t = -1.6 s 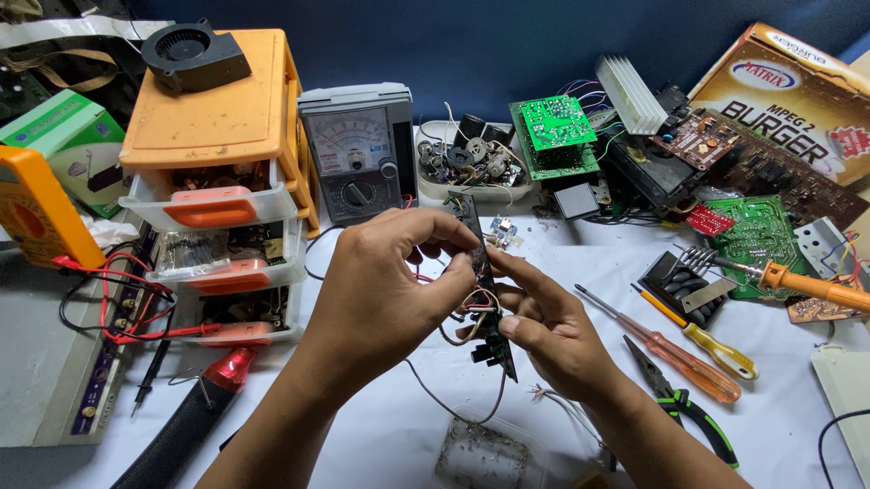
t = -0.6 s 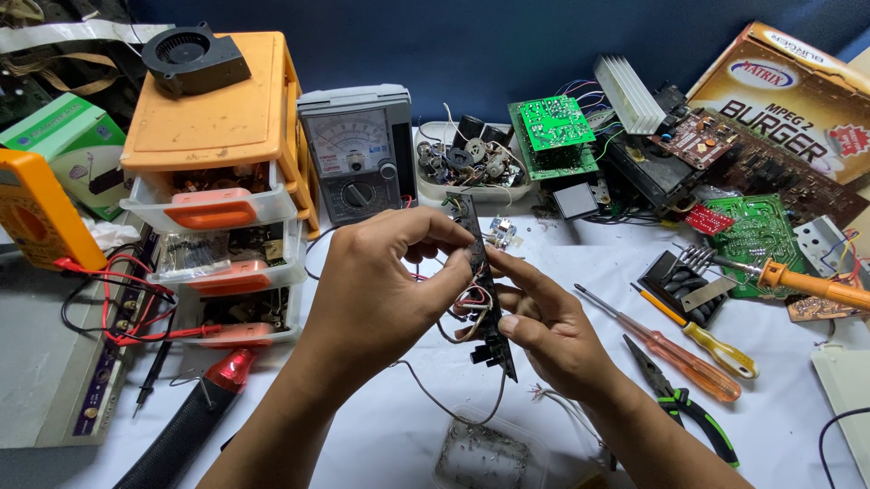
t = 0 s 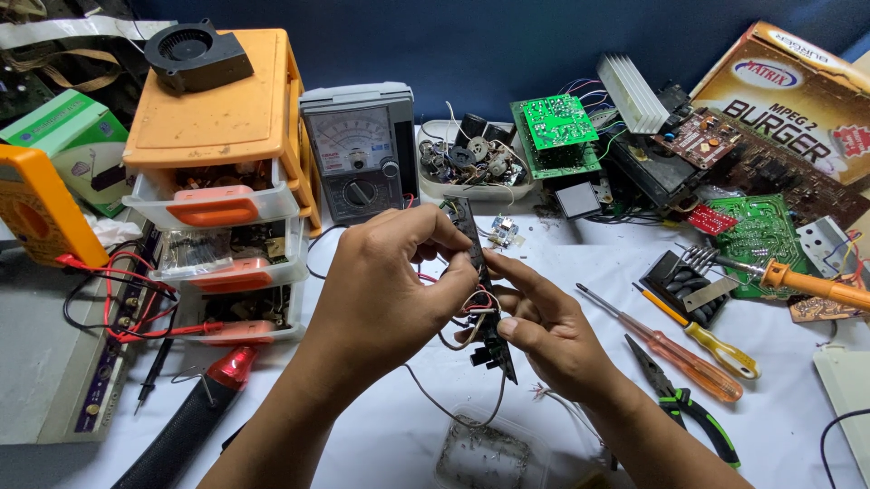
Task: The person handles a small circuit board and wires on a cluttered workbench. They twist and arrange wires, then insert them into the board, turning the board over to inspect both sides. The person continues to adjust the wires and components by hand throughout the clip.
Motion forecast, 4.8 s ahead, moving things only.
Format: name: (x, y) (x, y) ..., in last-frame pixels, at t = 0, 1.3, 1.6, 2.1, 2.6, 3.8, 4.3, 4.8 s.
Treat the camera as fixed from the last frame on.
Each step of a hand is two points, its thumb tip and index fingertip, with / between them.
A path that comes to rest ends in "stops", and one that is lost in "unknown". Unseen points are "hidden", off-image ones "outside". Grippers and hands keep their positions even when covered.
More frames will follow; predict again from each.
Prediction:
small green circuit board with wires: (484, 289) (486, 271) (484, 271) (482, 273) (482, 276) (501, 274) (510, 278) (510, 278)
left hand: (460, 259)/(465, 261) (455, 260)/(481, 247) (454, 263)/(475, 250) (460, 268)/(472, 259) (456, 268)/(466, 267) (475, 256)/(465, 254) (488, 262)/(491, 250) (490, 260)/(493, 255)
right hand: (500, 325)/(483, 255) (509, 320)/(480, 266) (508, 321)/(478, 265) (514, 321)/(477, 267) (514, 324)/(475, 269) (521, 314)/(500, 246) (527, 313)/(511, 243) (526, 315)/(514, 241)

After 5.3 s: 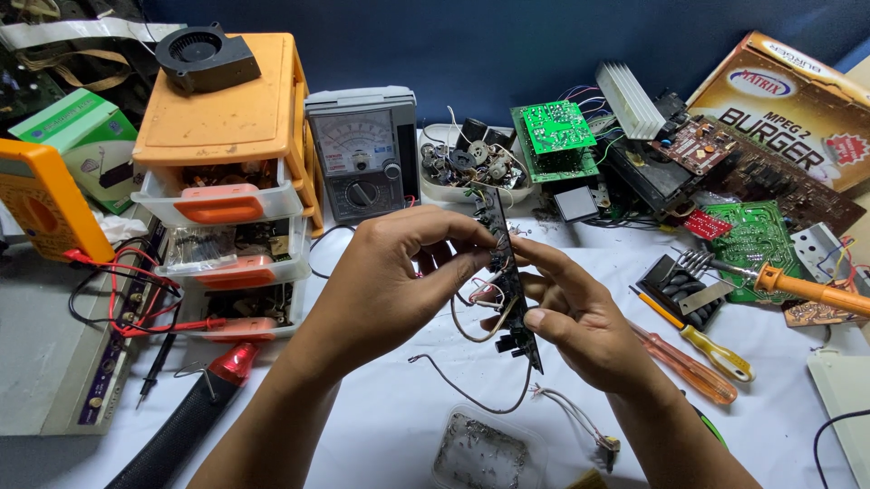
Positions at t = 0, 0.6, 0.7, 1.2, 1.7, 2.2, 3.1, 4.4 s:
small green circuit board with wires: (510, 277) (508, 278) (508, 278) (507, 276) (509, 271) (500, 267) (474, 308) (477, 316)
left hand: (488, 256)/(494, 253) (488, 254)/(494, 250) (491, 257)/(498, 251) (485, 254)/(494, 254) (490, 257)/(495, 252) (458, 284)/(441, 249) (443, 322)/(433, 280) (416, 332)/(415, 295)
right hand: (526, 313)/(513, 241) (525, 316)/(510, 242) (524, 317)/(512, 243) (520, 315)/(512, 246) (516, 315)/(511, 248) (521, 309)/(503, 232) (506, 341)/(471, 275) (541, 352)/(528, 308)

